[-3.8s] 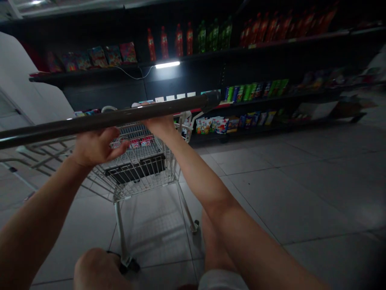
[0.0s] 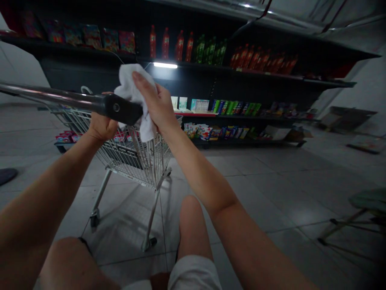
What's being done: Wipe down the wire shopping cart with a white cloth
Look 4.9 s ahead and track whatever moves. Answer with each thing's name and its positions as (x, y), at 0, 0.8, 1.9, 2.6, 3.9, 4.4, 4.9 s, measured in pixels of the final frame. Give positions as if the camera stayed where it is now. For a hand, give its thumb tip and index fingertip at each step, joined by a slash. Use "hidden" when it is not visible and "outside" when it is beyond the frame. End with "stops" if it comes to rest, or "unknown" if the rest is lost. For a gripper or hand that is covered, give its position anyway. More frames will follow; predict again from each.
wire shopping cart: (133, 149) (162, 145) (169, 144) (171, 141) (160, 147) (152, 149) (151, 148)
white cloth: (136, 97) (161, 170) (155, 177) (154, 168) (158, 148) (155, 127) (160, 137)
left hand: (124, 120)/(126, 101) (148, 123)/(143, 126) (135, 123)/(136, 123) (126, 124)/(132, 121) (127, 130)/(132, 124) (117, 134)/(125, 128) (112, 129)/(120, 124)
right hand: (141, 74)/(133, 78) (154, 176)/(156, 168) (158, 171)/(158, 164) (151, 177)/(148, 171) (150, 107)/(150, 115) (159, 93)/(155, 106) (156, 109)/(156, 116)

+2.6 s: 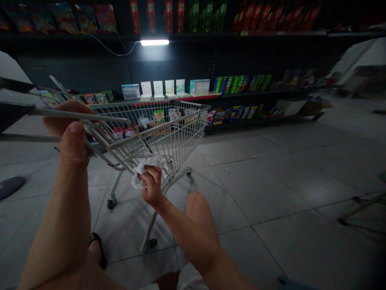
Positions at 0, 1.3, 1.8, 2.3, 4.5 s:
wire shopping cart: (154, 141) (135, 155) (123, 160) (123, 157) (132, 151)
white cloth: (145, 171) (147, 147) (141, 121) (148, 132) (170, 122)
left hand: (70, 130)/(90, 121) (72, 138)/(89, 127) (52, 148)/(78, 133) (49, 140)/(69, 128) (125, 129)/(110, 139)
right hand: (143, 183)/(137, 176) (130, 97)/(132, 107) (137, 76)/(136, 94) (138, 98)/(140, 107) (161, 118)/(165, 121)

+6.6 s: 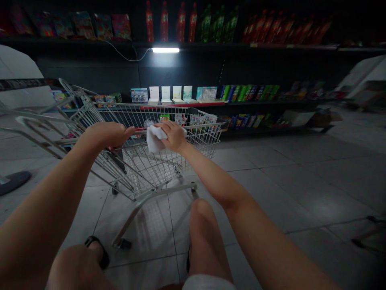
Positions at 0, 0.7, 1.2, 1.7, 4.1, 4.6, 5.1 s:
wire shopping cart: (145, 153) (142, 157) (138, 159) (136, 152) (128, 157) (122, 155) hidden
white cloth: (155, 138) (187, 139) (172, 143) (148, 175) hidden (137, 137) (176, 152)
left hand: (138, 131)/(122, 143) (112, 134)/(97, 150) (124, 135)/(107, 153) (126, 139)/(107, 145) (117, 137)/(102, 143) (100, 136)/(88, 138) unknown
right hand: (159, 137)/(154, 127) (193, 139)/(191, 129) (183, 141)/(175, 132) (144, 182)/(139, 186) unknown

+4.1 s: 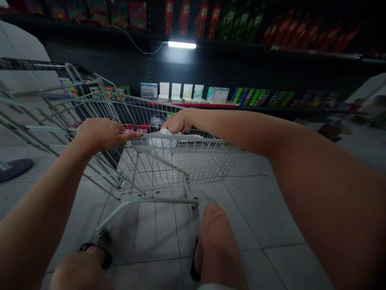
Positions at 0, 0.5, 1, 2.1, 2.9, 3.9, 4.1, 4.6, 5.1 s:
wire shopping cart: (148, 157) (138, 154) hidden (147, 152) (145, 151) (144, 148) (144, 147) (143, 150) (139, 152)
white cloth: hidden (160, 136) (203, 157) hidden (191, 197) (198, 191) (205, 164) (209, 185) (191, 147)
left hand: (140, 135)/(119, 139) (119, 131)/(102, 132) unknown

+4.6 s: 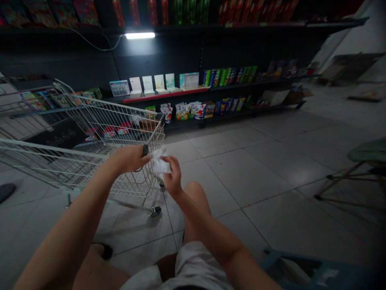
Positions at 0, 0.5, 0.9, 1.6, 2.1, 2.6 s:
wire shopping cart: (90, 145) (87, 147) (91, 148) (93, 153) (98, 143) (97, 143)
white cloth: (160, 163) (147, 136) (153, 135) (154, 159) (139, 177) (126, 199)
left hand: (147, 155)/(139, 157) (141, 162)/(136, 160) (139, 174)/(132, 173) (117, 176)/(112, 177) (122, 162)/(118, 165) (123, 158)/(120, 161)
right hand: (161, 168)/(156, 162) (155, 135)/(146, 133) (161, 134)/(152, 133) (158, 166)/(153, 161) (143, 180)/(139, 179) (129, 203)/(124, 200)

